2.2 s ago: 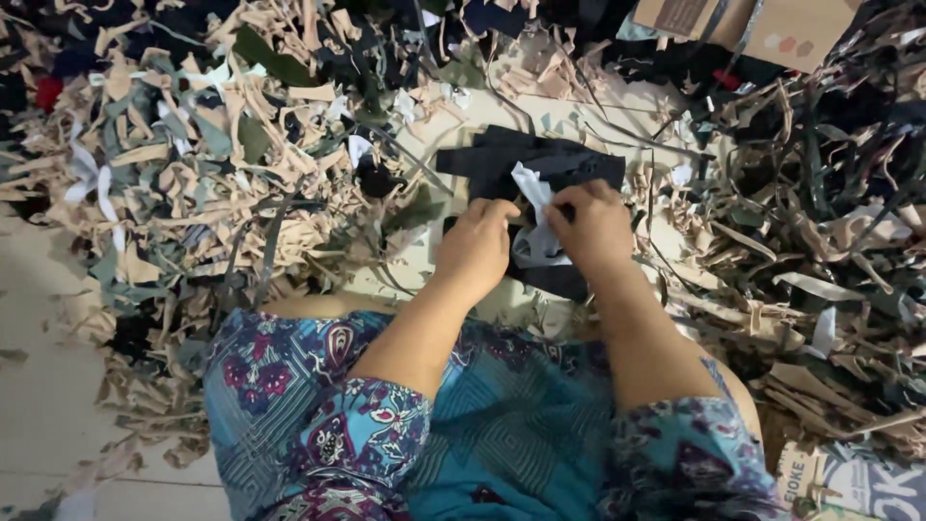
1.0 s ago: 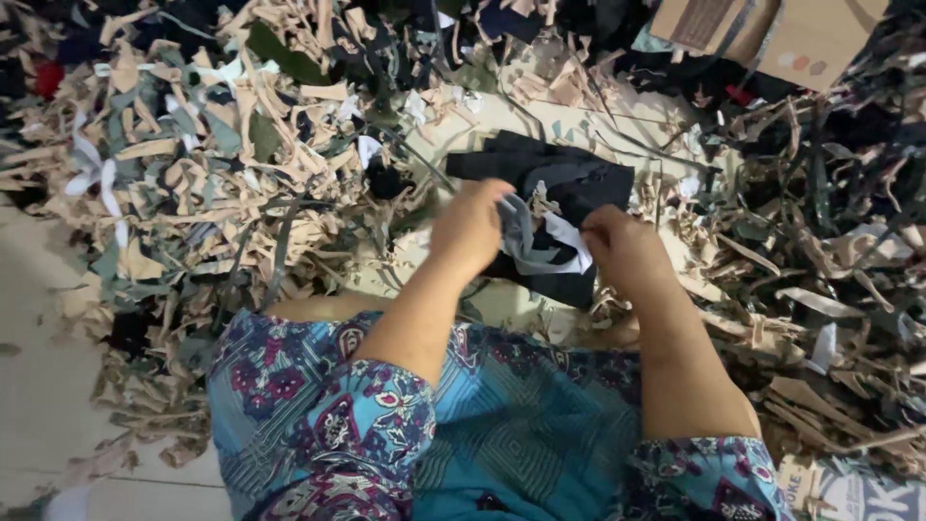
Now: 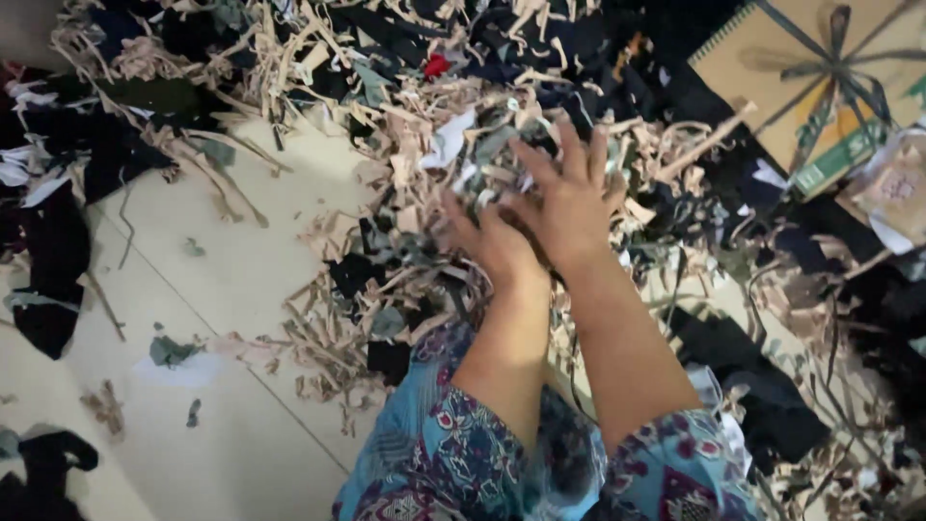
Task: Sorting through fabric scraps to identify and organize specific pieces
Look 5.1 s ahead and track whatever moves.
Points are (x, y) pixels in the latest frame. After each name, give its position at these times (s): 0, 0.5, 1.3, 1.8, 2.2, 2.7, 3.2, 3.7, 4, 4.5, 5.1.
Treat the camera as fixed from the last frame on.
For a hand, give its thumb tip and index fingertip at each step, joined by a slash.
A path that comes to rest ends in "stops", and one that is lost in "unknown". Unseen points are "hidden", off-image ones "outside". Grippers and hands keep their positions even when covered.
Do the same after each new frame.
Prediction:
wide black fabric piece: hidden hidden hidden hidden hidden (519, 185) (535, 157) (674, 154) (694, 184) (685, 204) (831, 489)
left hand: (491, 179)/(446, 186) (491, 198)/(454, 185) (539, 176)/(500, 143) (501, 148)/(497, 137) (489, 156)/(482, 134) (464, 146)/(440, 138) (530, 185)/(508, 167) (548, 185)/(541, 141) (614, 174)/(644, 163) (656, 195)/(650, 162) (825, 445)/(807, 455)
right hand: (514, 194)/(516, 144) (542, 286)/(528, 247) (594, 158)/(570, 135) (511, 71)/outside (556, 19)/outside (555, 286)/(544, 224) (638, 191)/(662, 174) (788, 135)/(783, 116) (782, 179)/(779, 155) (708, 314)/(703, 288) (907, 482)/(916, 474)

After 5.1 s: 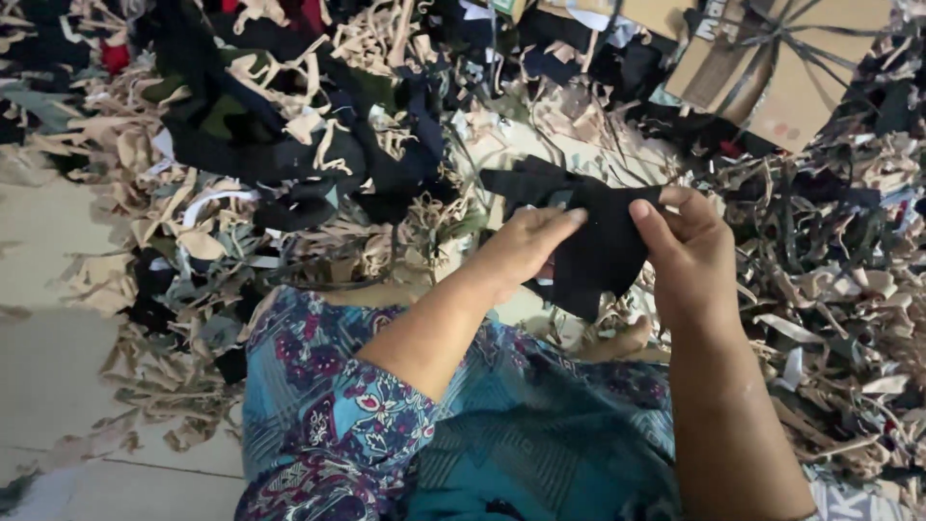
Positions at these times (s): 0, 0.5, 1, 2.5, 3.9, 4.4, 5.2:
wide black fabric piece: (600, 243) (578, 226) (546, 202) (529, 193) stops
narrow black fabric scrap: hidden hidden hidden hidden (600, 230) (625, 246) (699, 199)
left hand: (582, 213)/(581, 229) (557, 254)/(551, 261) (522, 234)/(508, 228) (371, 136)/(374, 113) (597, 217)/(620, 184) (591, 221)/(615, 203) (545, 239)/(556, 216)
right hand: (640, 205)/(648, 196) (602, 207)/(602, 183) (575, 174)/(582, 157) (428, 202)/(430, 184) (613, 272)/(629, 195) (654, 252)/(647, 248) (724, 205)/(725, 209)

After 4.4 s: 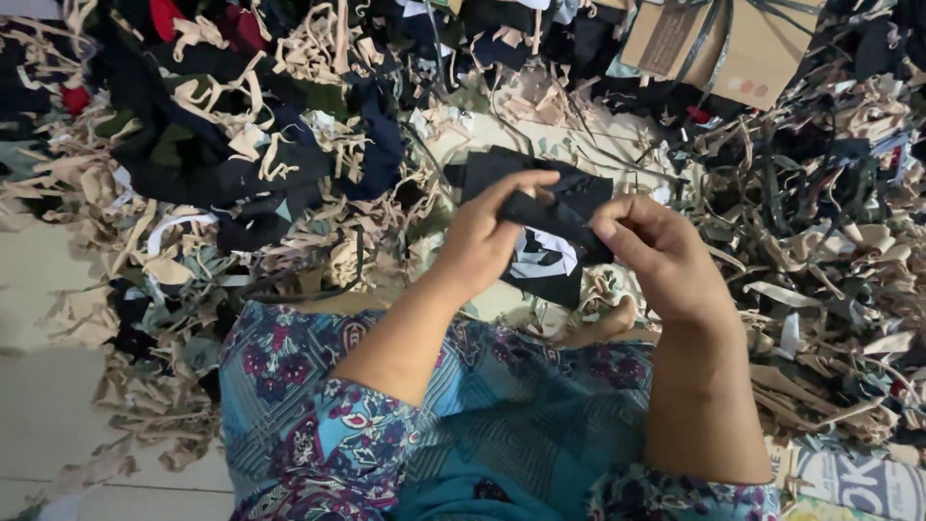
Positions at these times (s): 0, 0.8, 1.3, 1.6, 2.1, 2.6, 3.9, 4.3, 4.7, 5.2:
narrow black fabric scrap: (553, 220) (626, 159) (573, 218) (545, 192) stops
oblong black fabric piece: hidden hidden hidden hidden hidden (253, 97) (585, 193) (517, 192) (493, 214) (470, 210)
left hand: (529, 199)/(551, 177) (508, 222)/(519, 198) (504, 246)/(515, 229) (502, 243)/(515, 224) (432, 183)/(428, 187) (266, 158)/(171, 79) (554, 249)/(557, 233) (498, 207)/(492, 218) (464, 205)/(470, 210) (465, 213)/(454, 233)
right hand: (600, 224)/(594, 221) (664, 167)/(668, 171) (582, 271)/(582, 264) (571, 241)/(568, 210) (474, 228)/(466, 206) (294, 84)/(291, 80) (627, 155)/(636, 133) (547, 163)/(543, 150) (528, 225)/(508, 212) (483, 231)/(477, 190)

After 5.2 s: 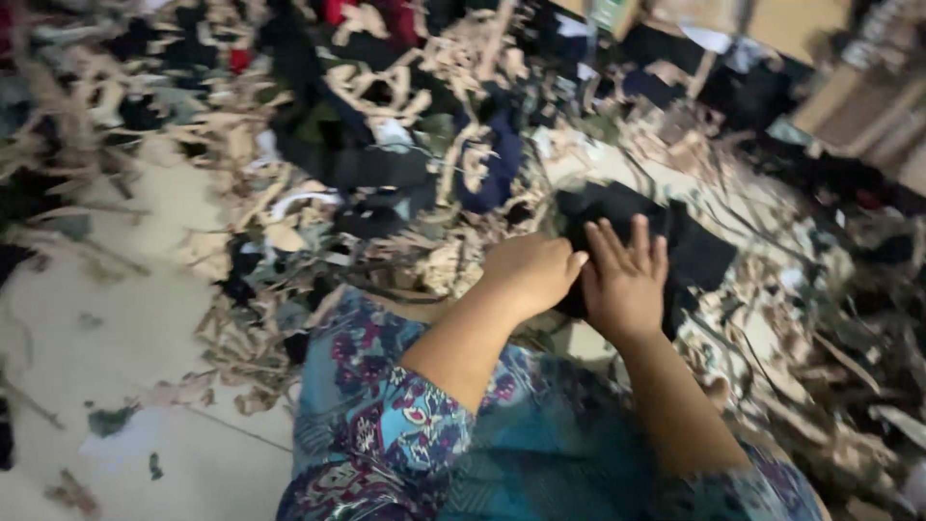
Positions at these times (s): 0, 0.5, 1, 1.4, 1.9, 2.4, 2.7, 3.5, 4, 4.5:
long black fabric strip: (347, 164) (356, 143) outside (629, 158) (722, 281) (723, 258) (655, 249) (648, 236) stops
left hand: (583, 253)/(561, 267) (268, 132)/(248, 98) (253, 154)/(250, 109) (541, 179)/(486, 86) (710, 295)/(730, 274) (658, 272)/(664, 265) (621, 220)/(620, 212) (632, 279)/(657, 239) (634, 287)/(655, 243) (630, 308)/(654, 257)
right hand: (585, 268)/(591, 225) (341, 167)/(333, 127) outside (603, 203)/(583, 192) (729, 304)/(738, 271) (846, 257)/(860, 256) (747, 263)/(756, 272) (649, 266)/(679, 234) (694, 272)/(722, 240) (646, 345)/(667, 329)

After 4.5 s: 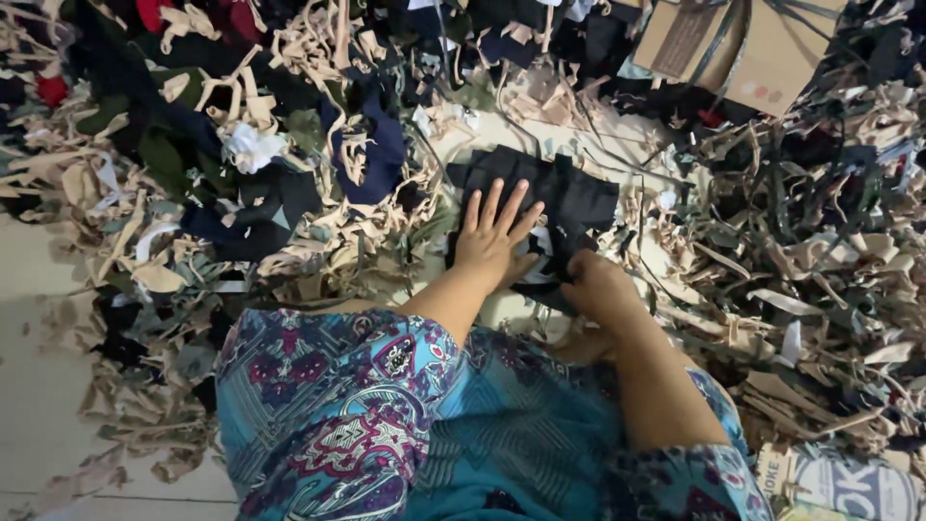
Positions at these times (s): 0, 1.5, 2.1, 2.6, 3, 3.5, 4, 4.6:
curved navy fabric piece: hidden hidden outside (361, 104) (542, 211) (544, 215) (537, 215) (544, 211)
left hand: (533, 258)/(541, 205) (127, 167)/(116, 127) (7, 183)/(18, 130) (345, 144)/(345, 105) (527, 237)/(508, 206) (506, 208)/(491, 195) (493, 210)/(487, 202) (504, 241)/(515, 227)
right hand: (557, 288)/(573, 270) (289, 221)/(234, 192) outside (420, 67)/(420, 61) (584, 211)/(581, 220) (586, 226)/(584, 227) (580, 231)/(581, 226) (576, 229)/(572, 199)

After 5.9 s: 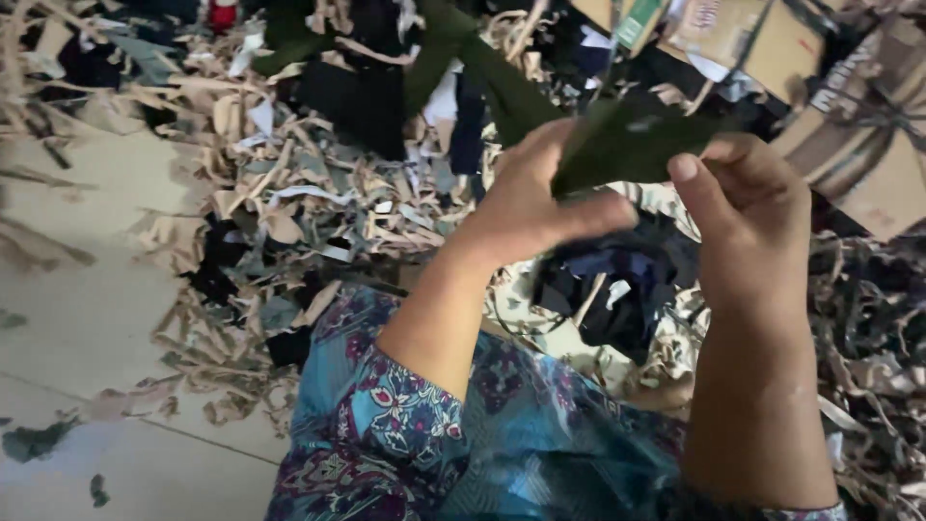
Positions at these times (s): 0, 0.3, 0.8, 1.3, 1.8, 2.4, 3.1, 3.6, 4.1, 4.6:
olive green fabric with long tail: (629, 145) (640, 211) (609, 274) (594, 218) (512, 62) stops
tapered olive green fabric piece: (368, 108) (368, 108) (368, 108) (368, 108) (374, 103) (621, 45) (698, 207) (763, 244) (774, 267) (783, 263)
left hand: (616, 190)/(624, 143) (558, 208)/(585, 167) (571, 285)/(579, 295) (581, 224)/(587, 233) (348, 112)/(322, 91) (420, 89)/(424, 57) (668, 222)/(671, 224) (703, 274)/(710, 262) (685, 288)/(664, 289) (695, 320)/(712, 225)
right hand: (679, 160)/(692, 162) (733, 239)/(753, 234) (657, 275)/(654, 263) (563, 213)/(554, 195) (404, 136)/(392, 80) (693, 43)/(690, 13) (765, 207)/(741, 192) (828, 234)/(837, 226) (836, 262)/(823, 255) (854, 269)/(823, 254)

